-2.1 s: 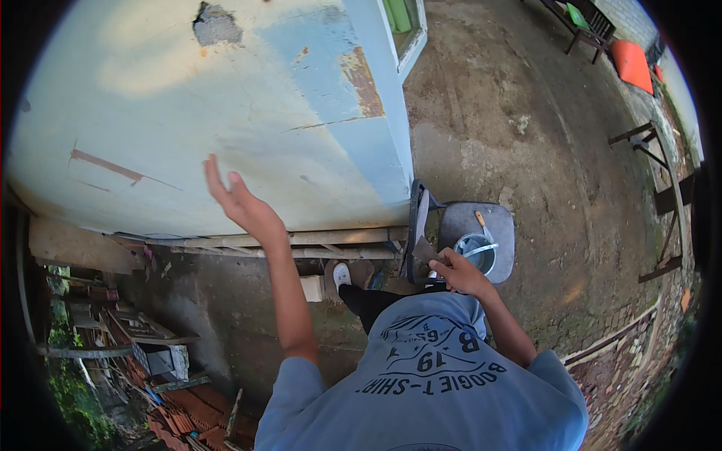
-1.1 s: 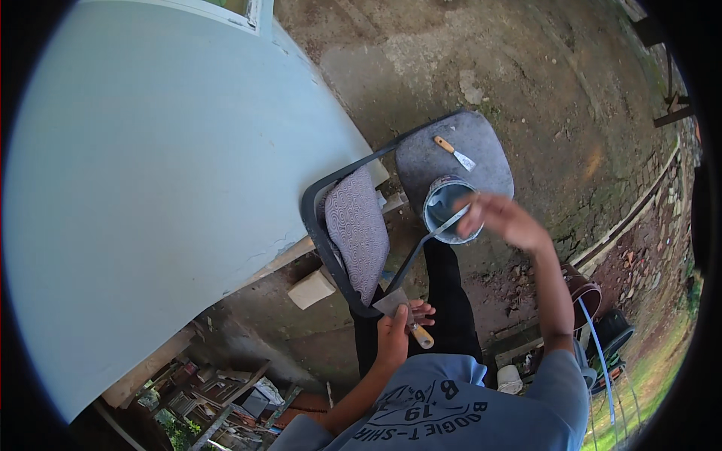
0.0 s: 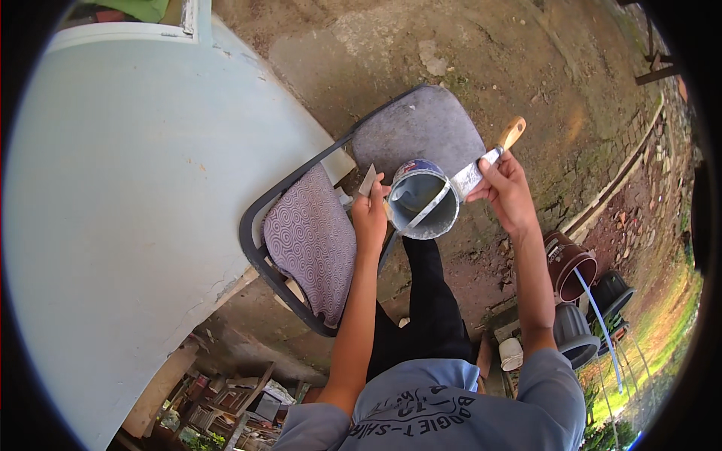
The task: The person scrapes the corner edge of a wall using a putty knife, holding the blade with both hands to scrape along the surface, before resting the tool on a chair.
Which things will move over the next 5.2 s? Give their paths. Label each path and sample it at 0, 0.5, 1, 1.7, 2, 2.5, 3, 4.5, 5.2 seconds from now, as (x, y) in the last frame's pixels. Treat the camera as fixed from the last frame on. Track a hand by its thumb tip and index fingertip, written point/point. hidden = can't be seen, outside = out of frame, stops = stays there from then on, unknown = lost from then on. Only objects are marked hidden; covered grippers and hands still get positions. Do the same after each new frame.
putty knife with dull blade and worn wooden handle: (375, 192) (395, 121) (408, 148) (397, 159) (397, 159) (397, 159) hidden hidden hidden
putty knife with shiny blade and yellow wooden handle: (492, 156) (503, 192) (506, 191) (394, 412) outside outside outside (144, 439) (145, 443)
left hand: (375, 185)/(383, 178) (396, 126)/(396, 121) (411, 149)/(406, 141) (410, 420)/(411, 381) outside outside (170, 420)/(154, 405) (161, 417)/(123, 395) (158, 420)/(122, 397)
right hand: (482, 160)/(481, 154) (477, 213)/(493, 185) (468, 211)/(488, 194) (405, 401)/(408, 421) outside outside (136, 431)/(146, 424) (127, 425)/(127, 411) (126, 427)/(128, 416)

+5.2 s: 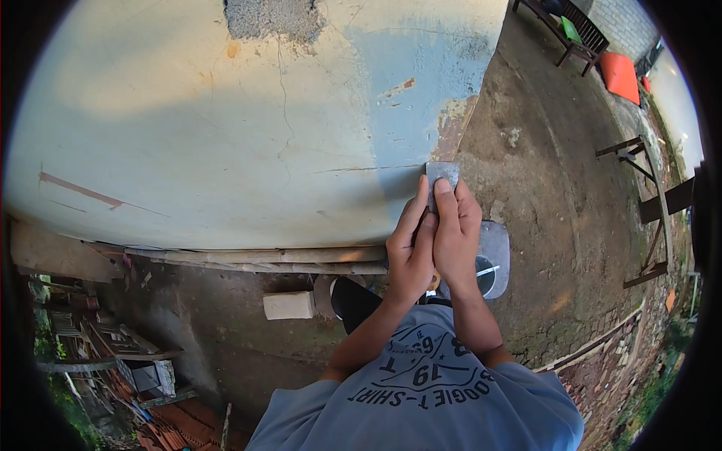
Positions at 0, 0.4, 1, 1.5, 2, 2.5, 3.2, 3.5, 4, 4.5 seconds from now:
putty knife with shiny blade and yellow wooden handle: (438, 201) (434, 199) (437, 195) (438, 200) (437, 198) (440, 190) (454, 310) (453, 334) (440, 344) (433, 338)
left hand: (427, 209)/(422, 172) (426, 213)/(420, 177) (429, 203)/(422, 166) (429, 210)/(422, 173) (430, 203)/(421, 165) (435, 199)/(425, 159) (447, 303)/(443, 282) (450, 337)/(439, 324) (437, 336)/(419, 342) (431, 369)/(419, 364)
right hand: (445, 178)/(427, 180) (441, 180)/(423, 183) (447, 174)/(429, 179) (446, 179)/(427, 181) (448, 171)/(428, 170) (452, 163)/(429, 159) (436, 301)/(446, 290) (428, 324)/(436, 305) (427, 375)/(433, 314) (416, 367)/(435, 311)

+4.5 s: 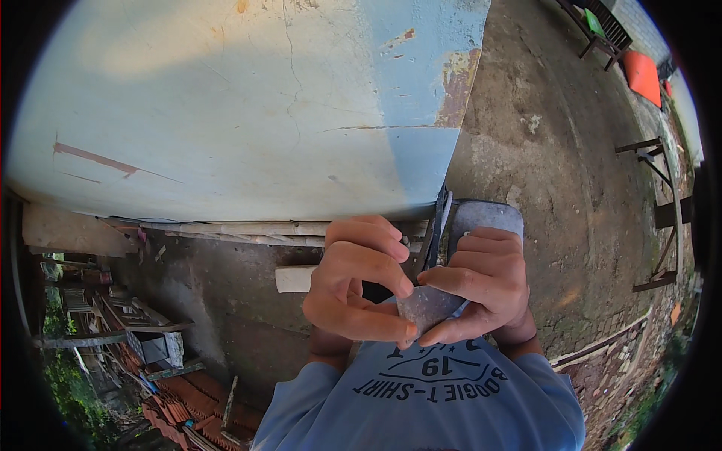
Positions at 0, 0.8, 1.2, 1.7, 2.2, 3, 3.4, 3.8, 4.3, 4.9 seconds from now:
putty knife with shiny blade and yellow wooden handle: (433, 306) (452, 164) (450, 156) (454, 150) (452, 152) (449, 222) (443, 271) (561, 185) (512, 146) (511, 169)
left hand: (429, 338)/(417, 330) (446, 175)/(432, 131) (439, 174)/(432, 133) (443, 171)/(436, 131) (446, 166)/(436, 126) (423, 180)/(428, 184) (409, 192)/(422, 195) (262, 120)/(271, 111) (267, 112)/(262, 109) (263, 115)/(258, 112)
right hand: (415, 337)/(438, 278) (457, 140)/(454, 156) (457, 132)/(456, 152) (460, 132)/(463, 155) (458, 121)/(459, 143) (441, 190)/(439, 197) (421, 302)/(411, 247) (633, 254)/(603, 181) (588, 269)/(566, 190) (544, 308)/(541, 223)

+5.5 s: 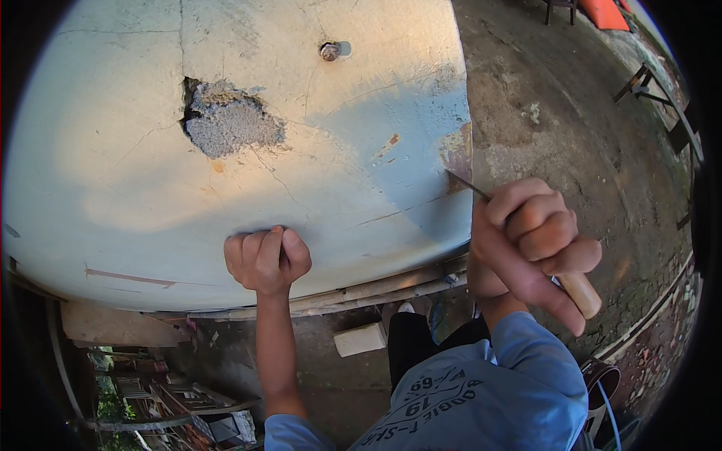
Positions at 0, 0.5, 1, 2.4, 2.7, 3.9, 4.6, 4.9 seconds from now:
putty knife with shiny blade and yellow wooden handle: (519, 225) (541, 255) (532, 250) (517, 243) (510, 242) (487, 272) (484, 267) (512, 277)
left hand: (283, 229)/(279, 229) (282, 227)/(277, 228) (282, 231)/(276, 232) (281, 231)/(275, 232) (282, 230)/(276, 233) (301, 224)/(292, 229) (299, 212)/(286, 219) (298, 213)/(285, 221)
right hand: (575, 334)/(552, 261) (577, 325)/(550, 258) (572, 343)/(553, 280) (561, 304)/(518, 248) (563, 341)/(532, 277) (521, 386)/(504, 295) (511, 349)/(500, 246) (556, 401)/(523, 307)

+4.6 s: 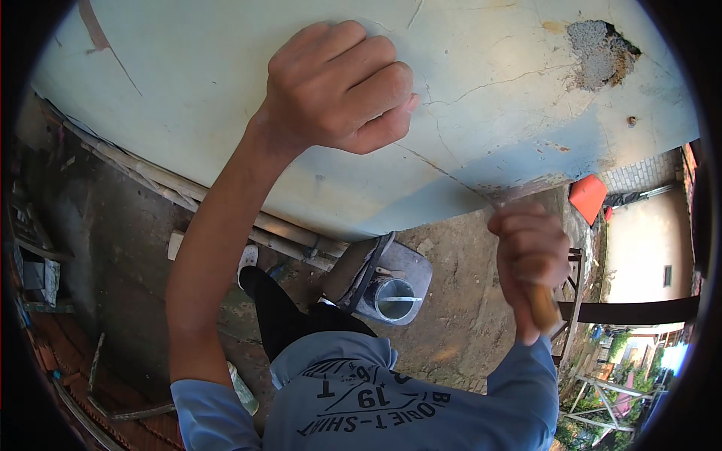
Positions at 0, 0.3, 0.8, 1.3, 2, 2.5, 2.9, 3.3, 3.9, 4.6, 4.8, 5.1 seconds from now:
putty knife with shiny blade and yellow wooden handle: (525, 268) (530, 287) (531, 278) (523, 272) (515, 275) (510, 261) (514, 282) (518, 280) (504, 271) (436, 262) (430, 281) (448, 278)
left hand: (403, 88)/(394, 79) (404, 87)/(394, 80) (396, 89)/(385, 84) (395, 85)/(387, 81) (392, 86)/(383, 83) (390, 84)/(379, 83) (390, 88)/(380, 86) (393, 83)/(380, 81) (385, 89)/(371, 91) (433, 260)/(437, 259) (451, 248)/(437, 260) (463, 236)/(449, 246)
right hand: (534, 337)/(529, 262) (525, 395)/(532, 312) (523, 380)/(530, 309) (518, 365)/(521, 291) (508, 381)/(520, 310) (510, 351)/(513, 278) (505, 389)/(518, 315) (518, 371)/(523, 300) (543, 329)/(509, 278) (442, 290)/(436, 280) (420, 295)/(423, 292) (465, 259)/(459, 275)

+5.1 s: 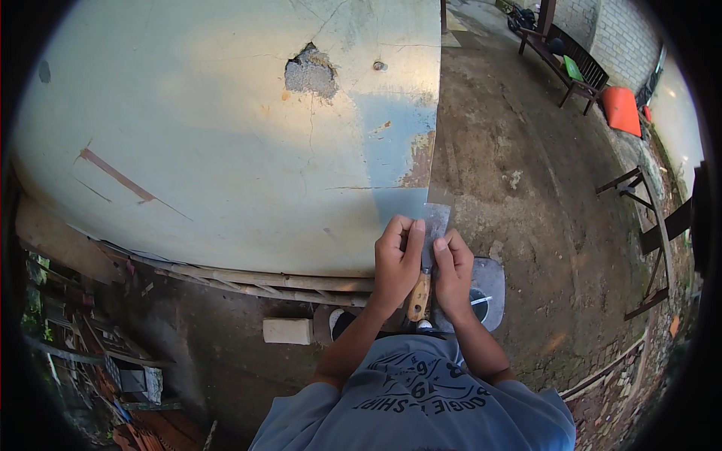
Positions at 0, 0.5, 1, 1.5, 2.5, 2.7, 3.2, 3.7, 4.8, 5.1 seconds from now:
putty knife with shiny blade and yellow wooden handle: (428, 262) (419, 215) (419, 215) (420, 213) (425, 190) (421, 209) (417, 211) (416, 207) (416, 222) (424, 204)
left hand: (422, 224)/(418, 237) (414, 214)/(411, 187) (412, 225)/(408, 194) (416, 220)/(412, 189) (418, 199)/(412, 167) (413, 213)/(408, 182) (412, 216)/(408, 190) (413, 208)/(410, 181) (410, 200)/(406, 173) (415, 193)/(410, 167)
right hand: (434, 241)/(440, 256) (425, 196)/(411, 215) (429, 192)/(412, 209) (431, 189)/(414, 207) (436, 175)/(419, 196) (432, 183)/(415, 201) (428, 185)/(414, 209) (425, 180)/(413, 201) (426, 175)/(411, 195) (432, 166)/(415, 187)

